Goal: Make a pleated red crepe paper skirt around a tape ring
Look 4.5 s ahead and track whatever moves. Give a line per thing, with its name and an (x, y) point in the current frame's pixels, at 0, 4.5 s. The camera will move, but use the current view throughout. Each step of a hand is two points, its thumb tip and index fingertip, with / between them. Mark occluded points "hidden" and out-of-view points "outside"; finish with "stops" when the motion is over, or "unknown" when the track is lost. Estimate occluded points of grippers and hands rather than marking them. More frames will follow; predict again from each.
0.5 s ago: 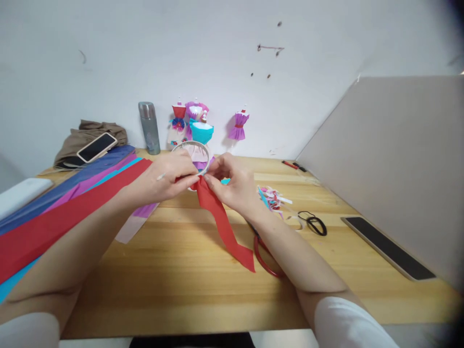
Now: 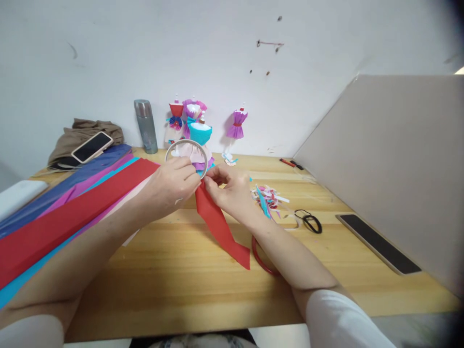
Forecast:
scissors with red and yellow handles: (259, 251) (229, 233)
right hand: (207, 179)/(205, 183) (235, 213)/(211, 237)

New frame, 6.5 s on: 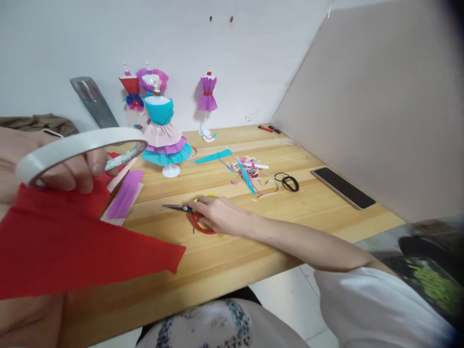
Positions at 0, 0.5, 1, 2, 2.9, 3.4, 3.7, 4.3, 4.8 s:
red crepe paper strip: hidden hidden hidden (179, 200) (188, 195) (184, 192) (179, 190) stops
white tape ring: hidden hidden hidden (151, 155) (162, 174) (160, 174) (162, 172) stops
scissors with red and yellow handles: (194, 212) (178, 195) (174, 202) stops
right hand: (200, 218)/(185, 208) (194, 207)/(182, 213) (252, 156)/(249, 161) (166, 186)/(169, 187) (181, 180)/(188, 186) (187, 180)/(189, 186) (183, 178)/(187, 184) (186, 177)/(190, 181) (184, 183)/(187, 183)

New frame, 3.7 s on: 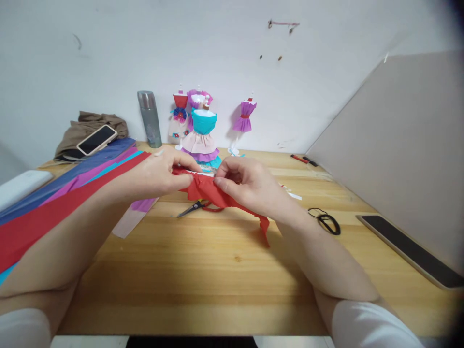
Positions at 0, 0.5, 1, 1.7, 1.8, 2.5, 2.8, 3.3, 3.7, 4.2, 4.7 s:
red crepe paper strip: (210, 192) (208, 190) (207, 192) (208, 188) (210, 180) (216, 191) (214, 190) (214, 189) (209, 181) stops
white tape ring: (197, 172) (201, 169) (199, 170) (202, 168) (198, 152) (202, 159) (203, 160) (203, 161) (206, 163) (201, 159) (200, 157)
left hand: (191, 178)/(199, 184) (194, 177)/(198, 183) (199, 177)/(200, 182) (199, 173)/(200, 181) (195, 167)/(195, 177) (198, 170)/(197, 181) (202, 169)/(199, 181) (204, 172)/(201, 185) (204, 171)/(203, 178) (200, 167)/(198, 174) (199, 166)/(201, 175)
right hand: (217, 181)/(220, 188) (219, 182)/(222, 186) (216, 187)/(220, 187) (216, 184)/(219, 185) (215, 183)/(212, 180) (214, 182)/(218, 188) (212, 179)/(221, 183) (212, 179)/(216, 173) (209, 173)/(209, 160) (216, 171)/(224, 176) (211, 174)/(219, 179)

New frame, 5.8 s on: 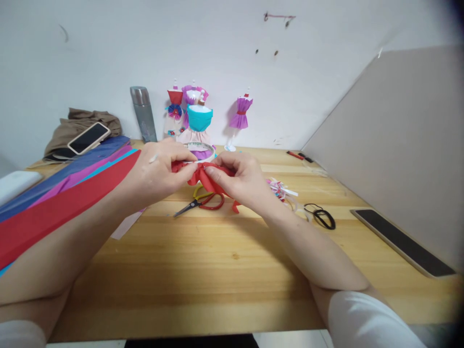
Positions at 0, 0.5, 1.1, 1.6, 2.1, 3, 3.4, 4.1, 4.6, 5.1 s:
red crepe paper strip: (206, 179) (207, 181) (210, 164) (212, 161) (214, 160) (207, 171) (206, 176) (206, 199) (208, 196) (200, 197)
white tape ring: (196, 153) (198, 155) (202, 143) (203, 141) (205, 136) (196, 152) (196, 160) (207, 178) (202, 176) (199, 176)
left hand: (194, 162)/(196, 170) (197, 166)/(195, 175) (195, 145)/(195, 126) (222, 173)/(208, 183) (216, 156)/(210, 177) (183, 146)/(183, 146) (187, 159)/(191, 153) (206, 186)/(185, 190) (191, 183)/(185, 192) (177, 183)/(163, 187)
right hand: (206, 169)/(208, 178) (207, 167)/(212, 180) (214, 156)/(216, 163) (216, 155)/(218, 161) (220, 150)/(222, 157) (213, 164)/(216, 165) (212, 167)/(216, 169) (204, 181)/(201, 182) (208, 165)/(195, 176) (203, 187)/(198, 178)

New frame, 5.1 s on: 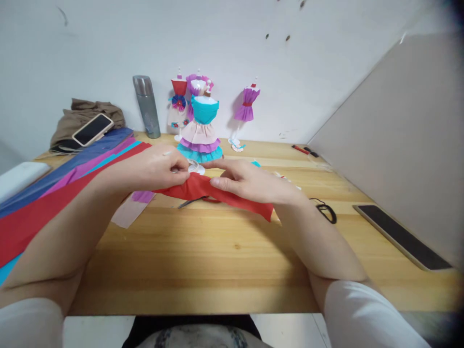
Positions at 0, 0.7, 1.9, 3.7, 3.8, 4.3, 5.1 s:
red crepe paper strip: (205, 189) (195, 186) (206, 196) (163, 176) (161, 177) (161, 176) (147, 162)
white tape ring: (204, 169) (199, 170) (210, 178) hidden hidden hidden hidden
scissors with red and yellow handles: (196, 200) hidden hidden (200, 193) (199, 194) (202, 208) (183, 198)
left hand: (183, 176)/(168, 179) (201, 172)/(183, 180) (212, 187)/(206, 191) (151, 168)/(141, 172) (149, 169)/(141, 173) (151, 166)/(142, 171) (151, 149)/(140, 157)
right hand: (208, 180)/(202, 170) (204, 178)/(216, 183) (216, 176)/(223, 183) (212, 197)/(207, 198) (212, 194)/(204, 196) (212, 206)/(198, 199) (213, 204)/(176, 210)

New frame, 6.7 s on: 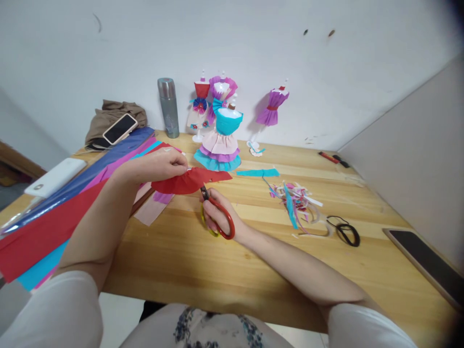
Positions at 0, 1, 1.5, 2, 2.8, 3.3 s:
red crepe paper strip: (185, 182) (185, 188) (168, 171) (204, 178) (222, 199) (226, 197)
white tape ring: (187, 166) (189, 174) (175, 153) (206, 155) (223, 180) (213, 168)
scissors with red and yellow handles: (212, 206) (210, 207) (219, 210) (218, 220) stops
left hand: (188, 171)/(180, 179) (188, 178)/(178, 186) (173, 160)/(160, 168) (203, 163)/(200, 170) (235, 182)/(225, 188) (225, 180)/(219, 188)
right hand: (201, 202)/(202, 204) (206, 202)/(201, 205) (211, 222)/(214, 212) unknown

